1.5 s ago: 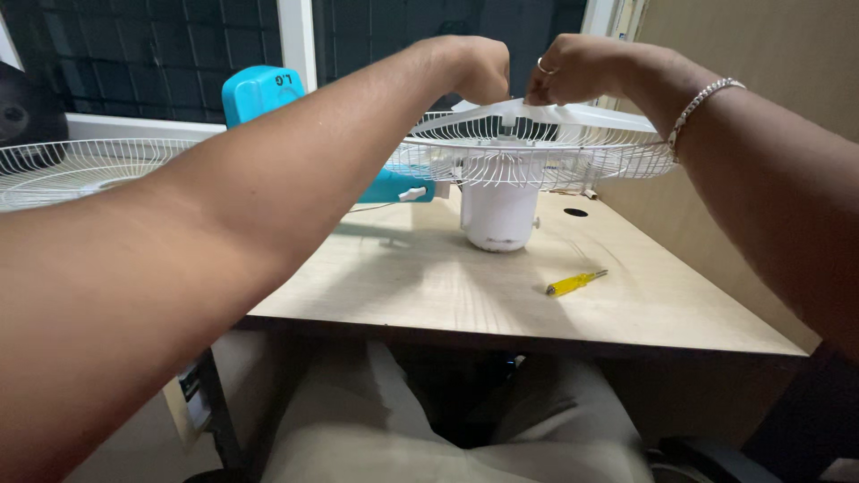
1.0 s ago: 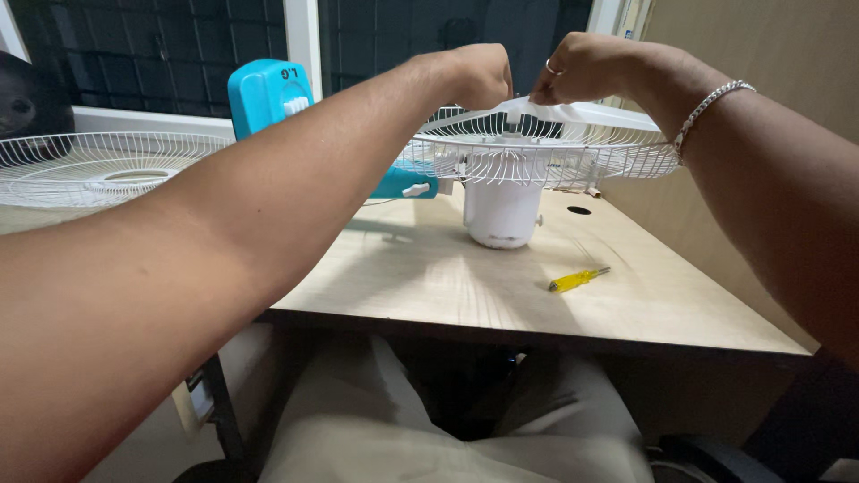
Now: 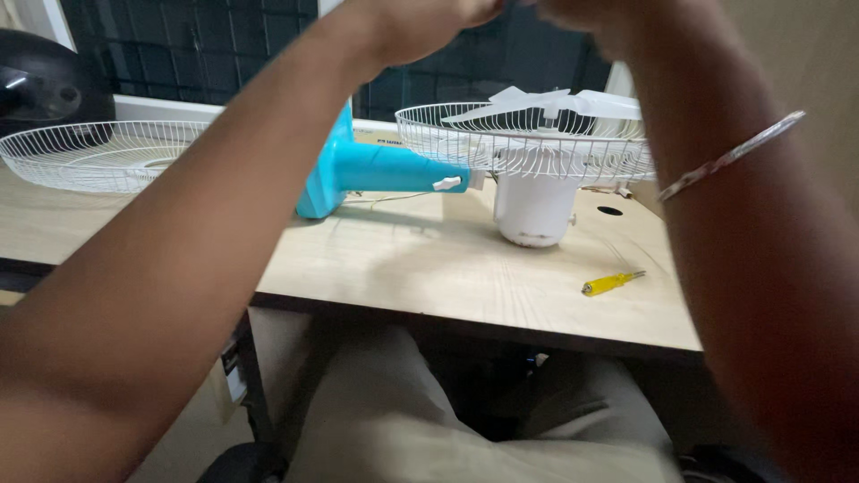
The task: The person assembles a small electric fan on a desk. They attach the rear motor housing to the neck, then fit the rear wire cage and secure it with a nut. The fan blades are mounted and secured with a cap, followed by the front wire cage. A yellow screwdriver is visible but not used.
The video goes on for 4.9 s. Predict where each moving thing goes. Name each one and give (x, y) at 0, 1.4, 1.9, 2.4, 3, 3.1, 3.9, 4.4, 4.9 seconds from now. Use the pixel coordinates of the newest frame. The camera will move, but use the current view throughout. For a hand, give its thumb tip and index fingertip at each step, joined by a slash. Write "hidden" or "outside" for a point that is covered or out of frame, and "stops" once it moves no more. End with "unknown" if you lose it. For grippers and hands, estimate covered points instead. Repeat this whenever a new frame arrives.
white plastic blade cap: hidden hidden (224, 217) (287, 228) (369, 219) (384, 206) (606, 25) (560, 85) (562, 87)

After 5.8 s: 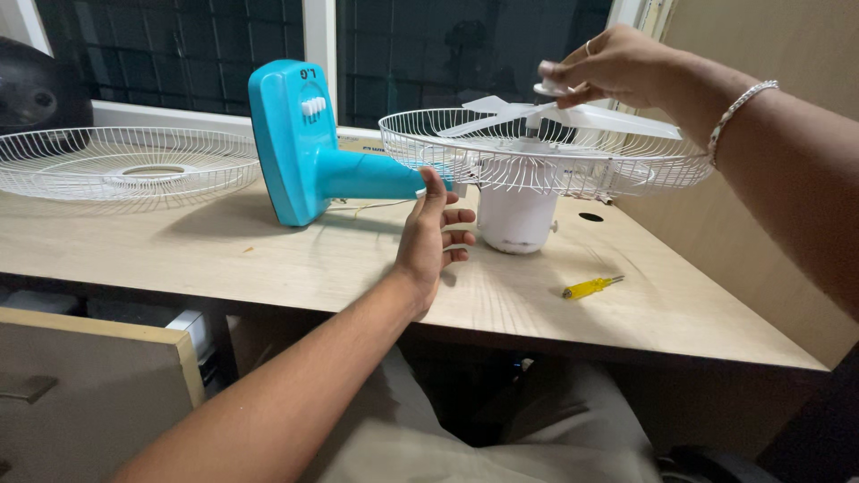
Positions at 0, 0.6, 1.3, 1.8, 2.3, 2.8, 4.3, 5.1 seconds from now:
white plastic blade cap: (550, 82) (542, 91) (537, 90) (533, 91) (529, 94) (537, 77) (539, 96) (537, 93)
left hand: (426, 174)/(461, 199) (428, 177)/(461, 200) (427, 176)/(462, 201) (427, 176)/(461, 200) (426, 174)/(461, 199) (427, 173)/(463, 200) (403, 176)/(433, 199) (520, 81)/(541, 77)
right hand: (551, 76)/(556, 76) (560, 101)/(549, 80) (546, 101)/(553, 88) (545, 93)/(548, 84) (543, 88)/(527, 69) (539, 64)/(534, 58) (548, 68)/(547, 63) (578, 103)/(564, 93)

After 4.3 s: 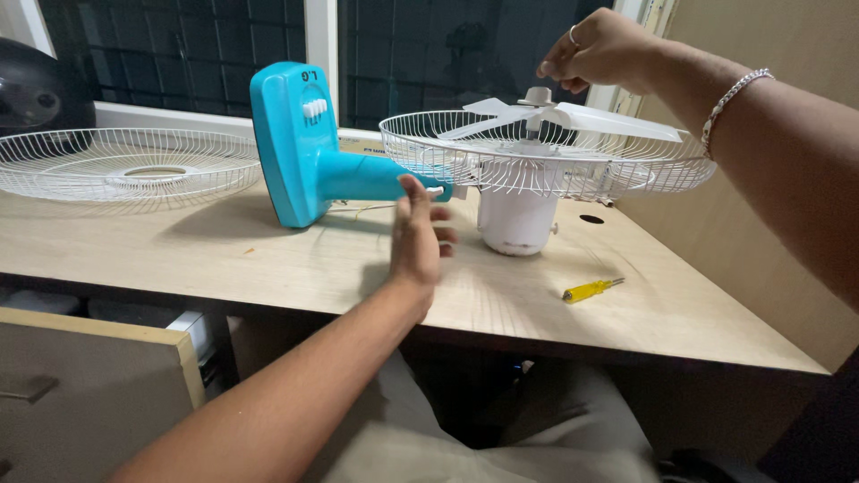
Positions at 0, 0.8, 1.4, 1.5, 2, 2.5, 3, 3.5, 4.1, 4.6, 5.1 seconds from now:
left hand: (402, 177)/(432, 200) (519, 82)/(541, 78) (526, 86)/(545, 83) (523, 84)/(542, 84) (534, 89)/(542, 86) (532, 58)/(524, 93) (528, 40)/(524, 64) (523, 34)/(515, 100) (525, 36)/(529, 76) (527, 41)/(522, 94) (525, 48)/(528, 72)
right hand: (547, 69)/(546, 64) (577, 104)/(563, 94) (568, 120)/(554, 84) (568, 120)/(554, 84) (566, 120)/(553, 94) (568, 118)/(560, 82) (569, 119)/(561, 86) (567, 118)/(556, 93) (571, 114)/(560, 90) (570, 115)/(557, 91) (566, 114)/(552, 92)

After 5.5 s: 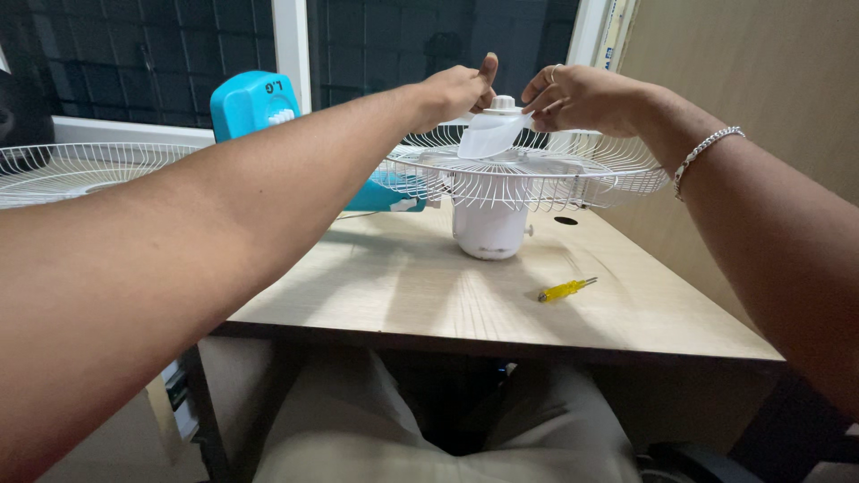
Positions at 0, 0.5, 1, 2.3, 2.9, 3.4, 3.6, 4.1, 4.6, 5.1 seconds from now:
left hand: (494, 57)/(495, 105) (498, 61)/(499, 92) (502, 61)/(493, 101) (504, 62)/(493, 104) (503, 58)/(499, 98) (508, 60)/(495, 112) (509, 61)/(496, 105) (508, 57)/(494, 115) (503, 104)/(491, 103) (506, 105)/(497, 105)
right hand: (531, 124)/(524, 101) (534, 124)/(518, 108) (537, 126)/(520, 106) (536, 124)/(522, 108) (535, 140)/(515, 105) (540, 144)/(523, 97) (542, 142)/(522, 106) (538, 144)/(521, 99) (540, 142)/(520, 105) (547, 137)/(522, 93)

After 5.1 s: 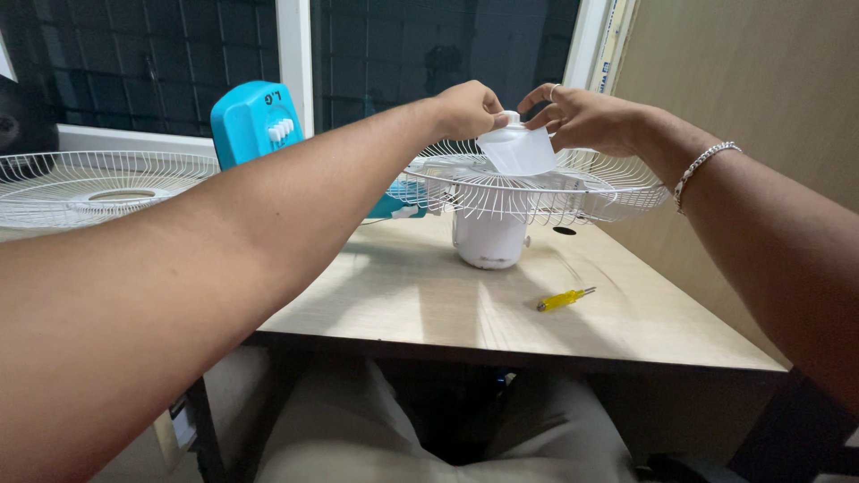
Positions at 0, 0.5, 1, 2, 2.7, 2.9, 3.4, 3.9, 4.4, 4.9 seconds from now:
left hand: (506, 121)/(497, 121) (506, 125)/(494, 121) (506, 125)/(496, 128) (505, 125)/(498, 125) (505, 124)/(502, 121) (503, 124)/(500, 121) (500, 124)/(496, 122) (486, 130)/(498, 119) stops
right hand: (546, 153)/(523, 110) (547, 154)/(523, 116) (559, 151)/(523, 113) (552, 151)/(523, 128) (565, 151)/(525, 125) (558, 150)/(522, 127) (562, 151)/(520, 122) (555, 149)/(520, 125) (544, 150)/(518, 120) (563, 146)/(514, 125)

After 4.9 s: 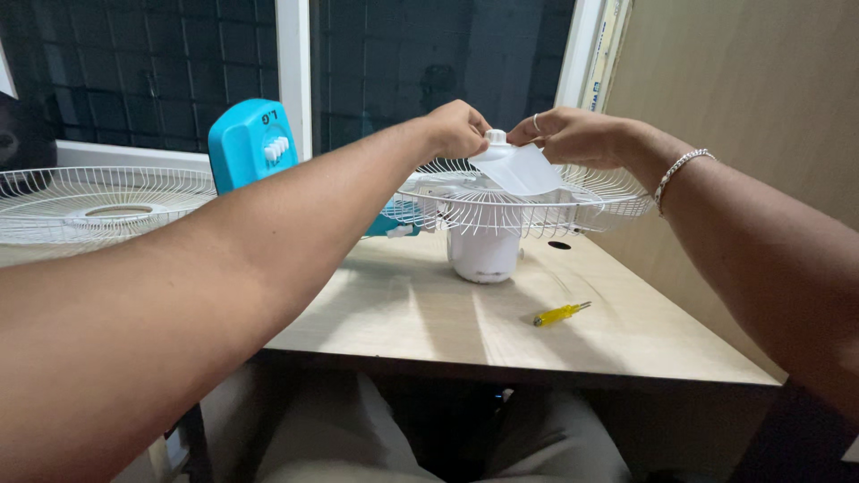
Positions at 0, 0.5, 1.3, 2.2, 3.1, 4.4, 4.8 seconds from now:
white fan blades: (499, 156) (500, 154) (499, 158) (474, 164) stops
white front wire cage: (97, 205) (97, 205) (97, 205) (97, 205) (98, 207) (588, 69) (542, 104)
left hand: (487, 147)/(492, 141) (486, 147)/(489, 139) (484, 150)/(485, 143) (190, 170)/(156, 147) (145, 228)/(136, 221) (432, 8)/(441, 25) (422, 87)/(377, 115)
right hand: (556, 163)/(508, 143) (534, 166)/(510, 137) (549, 166)/(507, 147) (511, 147)/(497, 101) (476, 209)/(474, 171) (768, 48)/(732, 57) (682, 89)/(707, 136)

